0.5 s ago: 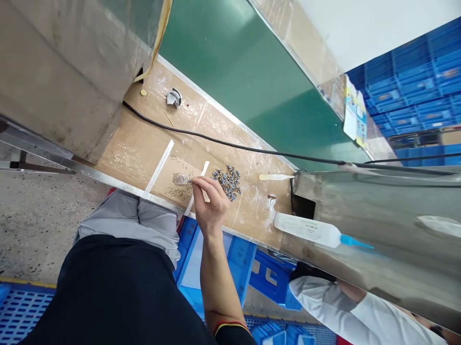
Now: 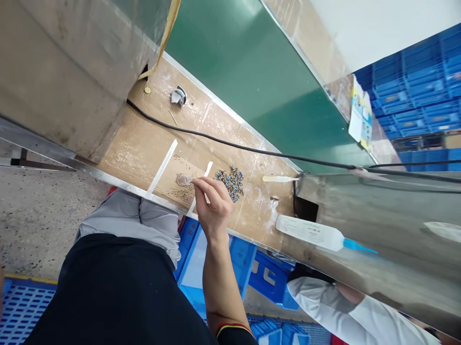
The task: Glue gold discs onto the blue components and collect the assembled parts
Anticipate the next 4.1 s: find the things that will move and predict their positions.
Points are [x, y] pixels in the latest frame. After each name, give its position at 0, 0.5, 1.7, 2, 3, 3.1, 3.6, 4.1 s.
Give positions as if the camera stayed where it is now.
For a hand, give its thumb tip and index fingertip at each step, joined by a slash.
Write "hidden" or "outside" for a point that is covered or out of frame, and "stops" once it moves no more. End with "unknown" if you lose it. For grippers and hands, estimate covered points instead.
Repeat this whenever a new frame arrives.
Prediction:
small gold disc: hidden hidden [141, 202] [152, 202] [167, 205] [167, 205] [157, 210] [165, 208]
small blue and brass component: [191, 181] [194, 183] [195, 182] [201, 183] [177, 207] [177, 207] [194, 207] [201, 200]
right hand: [198, 186]/[190, 181] [201, 185]/[195, 182] [202, 184]/[194, 180] [208, 186]/[201, 182] [183, 210]/[183, 208] [184, 210]/[184, 208] [199, 206]/[198, 204] [199, 202]/[198, 196]

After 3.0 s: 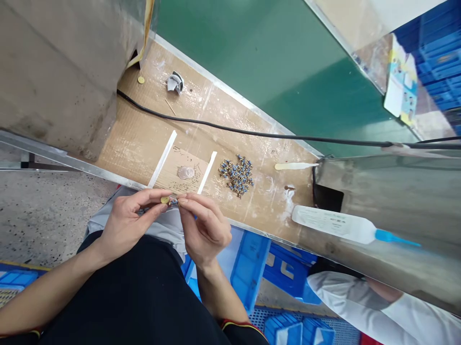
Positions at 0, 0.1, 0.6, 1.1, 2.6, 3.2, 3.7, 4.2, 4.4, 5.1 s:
small gold disc: [165, 199] [164, 199] [154, 205] [162, 203] [169, 207] hidden hidden hidden hidden [171, 215]
small blue and brass component: [174, 201] [174, 201] [192, 201] [201, 193] [175, 207] [173, 210] [174, 213] stops
left hand: [170, 204]/[172, 193] [168, 203]/[173, 193] [160, 207]/[160, 208] [168, 205]/[172, 201] [169, 213]/[183, 197] [169, 216]/[180, 198] [170, 218]/[183, 201] [168, 219]/[182, 210] [169, 219]/[180, 212] [167, 216]/[180, 205]
right hand: [181, 204]/[178, 202] [181, 204]/[179, 202] [197, 199]/[197, 197] [198, 195]/[198, 189] [183, 208]/[179, 206] [180, 215]/[175, 211] [182, 217]/[178, 215] [177, 228]/[179, 228] [176, 229]/[177, 228] [178, 224]/[179, 224]

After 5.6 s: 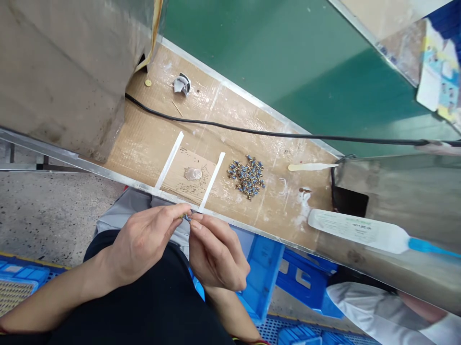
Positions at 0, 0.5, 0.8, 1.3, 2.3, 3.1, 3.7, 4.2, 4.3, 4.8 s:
small gold disc: [182, 218] [178, 217] [178, 216] [178, 214] hidden [187, 223] [188, 225] [188, 217] stops
small blue and brass component: [187, 218] [181, 219] [179, 219] [183, 214] [180, 219] [191, 230] [191, 229] [187, 210] stops
left hand: [179, 219]/[190, 210] [173, 218]/[186, 215] [173, 216]/[185, 216] [175, 215]/[189, 210] [174, 217]/[187, 217] [182, 224]/[205, 202] [182, 226]/[212, 202] [190, 216]/[201, 200] stops
right hand: [193, 222]/[195, 223] [184, 230]/[188, 227] [180, 229]/[184, 227] [190, 222]/[186, 218] [184, 229]/[182, 226] [192, 221]/[189, 221] [194, 221]/[190, 224] [192, 213]/[189, 213] stops

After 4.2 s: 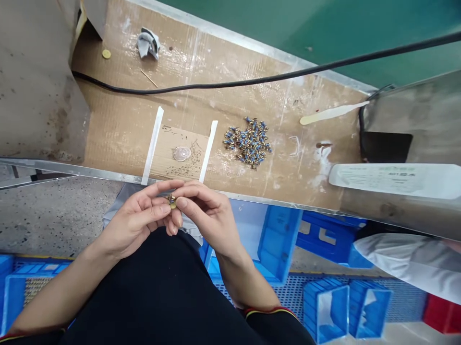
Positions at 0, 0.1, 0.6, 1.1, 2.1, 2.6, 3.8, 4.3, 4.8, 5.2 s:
small gold disc: [173, 205] [173, 206] [173, 207] [171, 207] [164, 204] [165, 205] [165, 211] [164, 209] stops
small blue and brass component: [171, 198] [172, 198] [172, 199] [172, 200] [167, 205] [167, 207] [167, 213] [164, 212] [168, 209] [169, 207]
left hand: [175, 204]/[186, 183] [175, 204]/[188, 184] [173, 204]/[188, 186] [172, 205]/[184, 186] [163, 209]/[176, 195] [162, 211]/[174, 195] [162, 209]/[172, 205] [161, 206]/[171, 200] [164, 211]/[174, 200] [165, 209]/[172, 200]
right hand: [175, 201]/[172, 201] [176, 200]/[175, 203] [176, 201]/[175, 204] [174, 202]/[173, 202] [172, 205]/[164, 205] [172, 206]/[165, 205] [172, 213]/[163, 211] [170, 211]/[160, 208] [173, 211]/[168, 209] [173, 207]/[169, 206]

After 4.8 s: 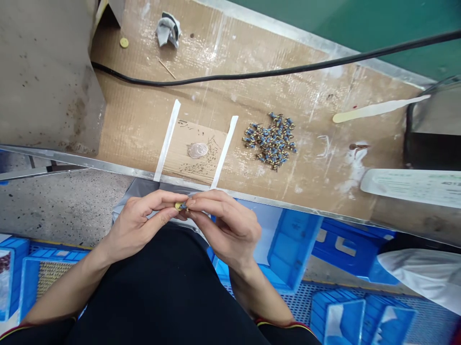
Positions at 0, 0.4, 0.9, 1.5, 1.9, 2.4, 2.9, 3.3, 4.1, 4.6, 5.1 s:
small gold disc: [178, 205] [177, 204] [176, 202] [176, 209] [171, 204] [166, 168] stops
small blue and brass component: [184, 207] [184, 205] [182, 203] [184, 212] [204, 205] [215, 160] [204, 150] stops
left hand: [178, 209]/[188, 197] [179, 207]/[186, 198] [174, 206]/[182, 198] [176, 213]/[184, 207] [172, 207]/[178, 200] [167, 173]/[169, 164] stops
right hand: [188, 209]/[184, 208] [188, 205]/[185, 204] [186, 203]/[183, 203] [190, 212]/[185, 213] [206, 205]/[207, 202] [222, 162]/[216, 161] [216, 150]/[203, 149] [214, 153]/[198, 151] [214, 154]/[199, 151] [214, 151]/[203, 151] [216, 153]/[203, 150]

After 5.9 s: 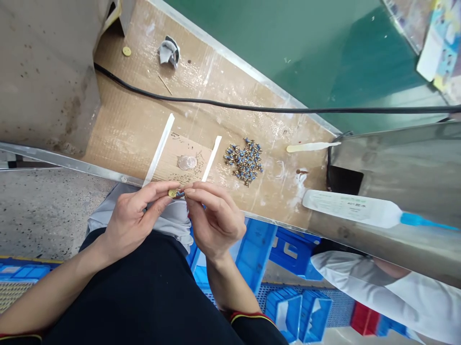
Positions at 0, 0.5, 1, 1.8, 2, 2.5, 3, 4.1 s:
small gold disc: [172, 193] [173, 195] [173, 197] [176, 202] [174, 206] [175, 209] [175, 212] [178, 210]
small blue and brass component: [180, 195] [180, 195] [178, 198] [179, 202] [178, 206] [174, 211] [181, 213] [180, 205]
left hand: [171, 197]/[180, 186] [171, 199]/[182, 187] [170, 201]/[184, 190] [172, 206]/[183, 194] [171, 206]/[181, 199] [168, 207]/[179, 204] [172, 208]/[185, 204] [183, 210]/[189, 193]
right hand: [189, 195]/[185, 193] [189, 196]/[183, 194] [188, 202]/[180, 199] [186, 211]/[185, 209] [180, 219]/[178, 219] [174, 224]/[172, 221] [189, 212]/[188, 208] [188, 208]/[183, 208]

